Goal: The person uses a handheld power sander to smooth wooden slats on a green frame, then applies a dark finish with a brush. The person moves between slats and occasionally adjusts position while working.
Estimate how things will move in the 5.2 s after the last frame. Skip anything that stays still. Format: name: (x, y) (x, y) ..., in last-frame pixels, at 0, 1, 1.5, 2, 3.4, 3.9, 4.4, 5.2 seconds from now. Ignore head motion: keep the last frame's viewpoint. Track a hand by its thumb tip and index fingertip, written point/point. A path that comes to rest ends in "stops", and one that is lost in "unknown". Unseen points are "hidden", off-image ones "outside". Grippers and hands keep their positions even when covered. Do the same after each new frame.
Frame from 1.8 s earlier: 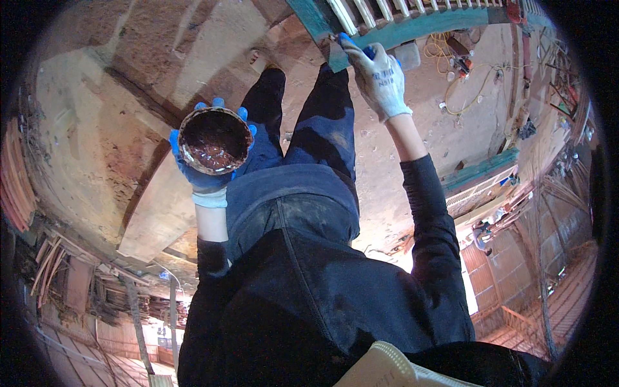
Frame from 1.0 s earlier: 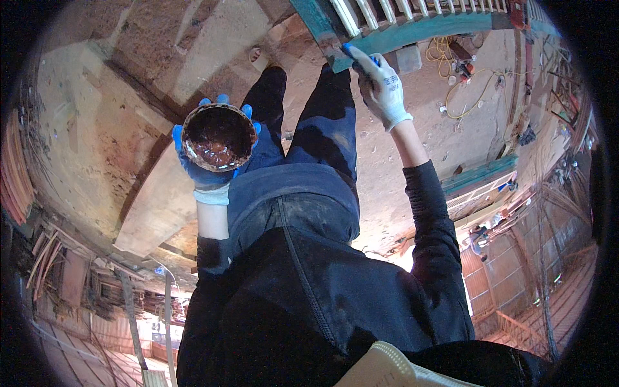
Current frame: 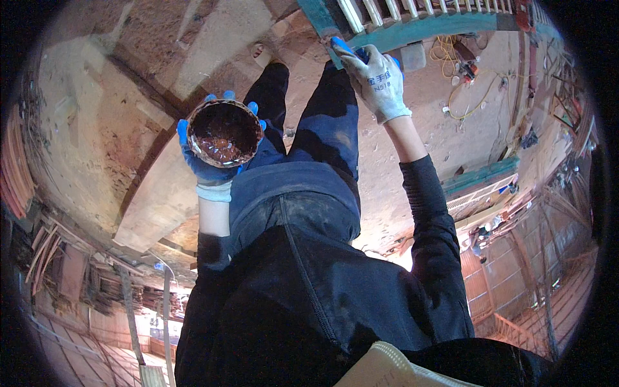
stained cup of dark brown filler: (223, 134) (220, 133) (220, 132) (222, 130) hidden (226, 128) (230, 134) (293, 90)
small metal putty knife: (335, 45) (340, 47) (340, 54) (344, 47) (341, 50) (347, 52) outside (424, 84)
right hand: (348, 66)/(346, 56) (361, 69)/(348, 58) (356, 76)/(351, 64) (360, 69)/(351, 58) (348, 76)/(340, 58) (358, 73)/(352, 52) (322, 12)/outside (430, 93)/(412, 74)

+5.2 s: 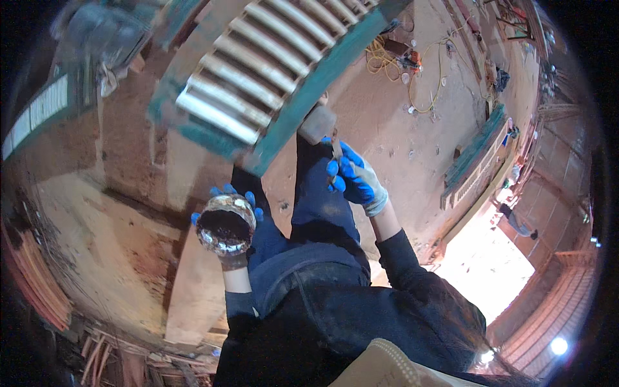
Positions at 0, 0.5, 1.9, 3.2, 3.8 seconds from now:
stained cup of dark brown filler: (226, 224) (278, 169) (433, 4) (364, 6) (306, 9)
small metal putty knife: (337, 151) (421, 109) hidden hidden outside
left hand: (188, 217)/(210, 188) (299, 153)/(298, 123) outside outside (270, 2)/outside
right hand: (344, 161)/(323, 144) (425, 124)/(407, 118) outside unknown

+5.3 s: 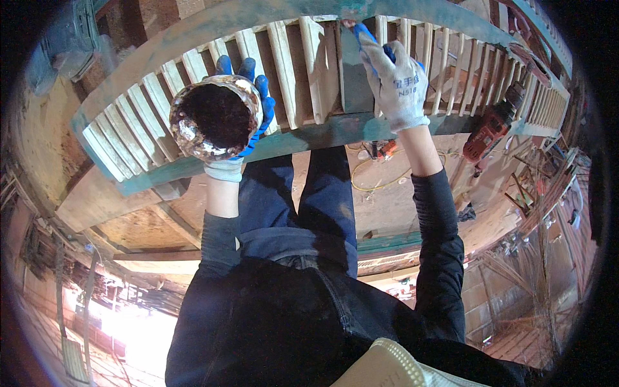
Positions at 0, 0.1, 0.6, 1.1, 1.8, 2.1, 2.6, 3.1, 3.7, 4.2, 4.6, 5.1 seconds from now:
stained cup of dark brown filler: (216, 117) (215, 116) (215, 116) (217, 115) (221, 117) (220, 114) (225, 117) (226, 115) (225, 114) (277, 197) (313, 186) (312, 181)
small metal putty knife: (355, 30) (351, 28) (353, 32) (401, 81) (352, 111) (354, 120) (355, 115) (358, 109) (351, 127) (428, 17) (415, 47) (398, 83)
left hand: (195, 94)/(222, 58) (195, 94)/(222, 58) (196, 93)/(223, 57) (201, 91)/(225, 57) (205, 95)/(225, 64) (200, 96)/(221, 64) (197, 101)/(223, 63) (198, 97)/(223, 62) (195, 98)/(224, 62) (235, 185)/(284, 150) (278, 164)/(324, 141) (292, 154)/(326, 140)
right hand: (364, 60)/(359, 43) (363, 57)/(358, 39) (369, 62)/(360, 40) (399, 103)/(405, 80) (349, 136)/(353, 123) (359, 148)/(358, 131) (355, 144)/(357, 125) (363, 140)/(363, 121) (361, 150)/(361, 128) (420, 41)/(408, 25) outside outside

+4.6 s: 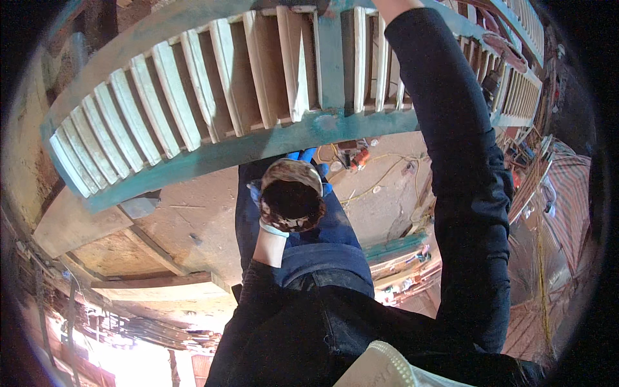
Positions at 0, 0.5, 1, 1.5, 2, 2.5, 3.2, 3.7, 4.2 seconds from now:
stained cup of dark brown filler: (291, 194) (289, 189) (250, 214) (189, 137) (191, 135) (193, 133) (192, 133) (183, 129) (189, 131)
small metal putty knife: (395, 37) (378, 75) (362, 111) (340, 110) (347, 120) (349, 128) (345, 106) (337, 114) (336, 107)
left hand: (251, 172)/(300, 146) (266, 161)/(302, 144) (202, 197)/(249, 153) (182, 108)/(193, 75) (184, 105)/(200, 70) (183, 105)/(202, 70) (180, 104)/(203, 66) (181, 100)/(197, 68) (176, 102)/(200, 62)
right hand: outside outside (367, 129)/(366, 104) (343, 136)/(344, 123) (349, 144)/(352, 122) (359, 133)/(348, 128) (352, 135)/(350, 116) (344, 143)/(342, 123) (342, 142)/(338, 121)

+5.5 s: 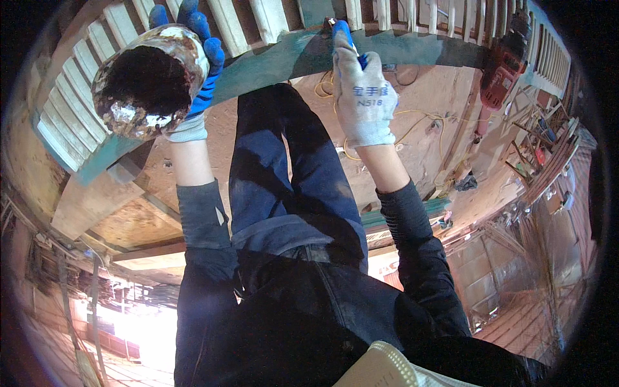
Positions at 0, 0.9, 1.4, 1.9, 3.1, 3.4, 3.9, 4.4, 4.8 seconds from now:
small metal putty knife: (335, 28) (336, 28) (319, 44) (330, 40) (325, 40) (330, 42) (333, 42) (322, 61) (354, 56)
right hand: (342, 72)/(338, 42) (347, 73)/(337, 40) (342, 85)/(326, 56) (349, 82)/(337, 53) (345, 88)/(331, 57) (351, 84)/(338, 54) (348, 85)/(335, 52) (346, 96)/(336, 69) (368, 94)/(361, 56)

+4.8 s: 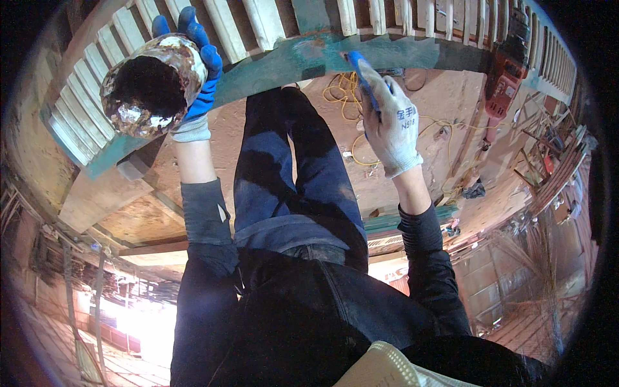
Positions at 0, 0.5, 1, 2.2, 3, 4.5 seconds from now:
stained cup of dark brown filler: (153, 86) (152, 87) (156, 89) (461, 112) (512, 62) (536, 96)
small metal putty knife: (350, 61) (323, 38) (319, 58) (511, 147) (539, 96) (567, 127)
left hand: (141, 60)/(156, 21) (145, 59)/(158, 21) (143, 66)/(159, 24) (461, 69)/(483, 79) (506, 22)/(511, 36) (533, 73)/(541, 77)
right hand: (365, 98)/(356, 61) (341, 79)/(328, 52) (345, 88)/(330, 66) (510, 155)/(507, 141) (542, 103)/(533, 91) (570, 132)/(565, 124)

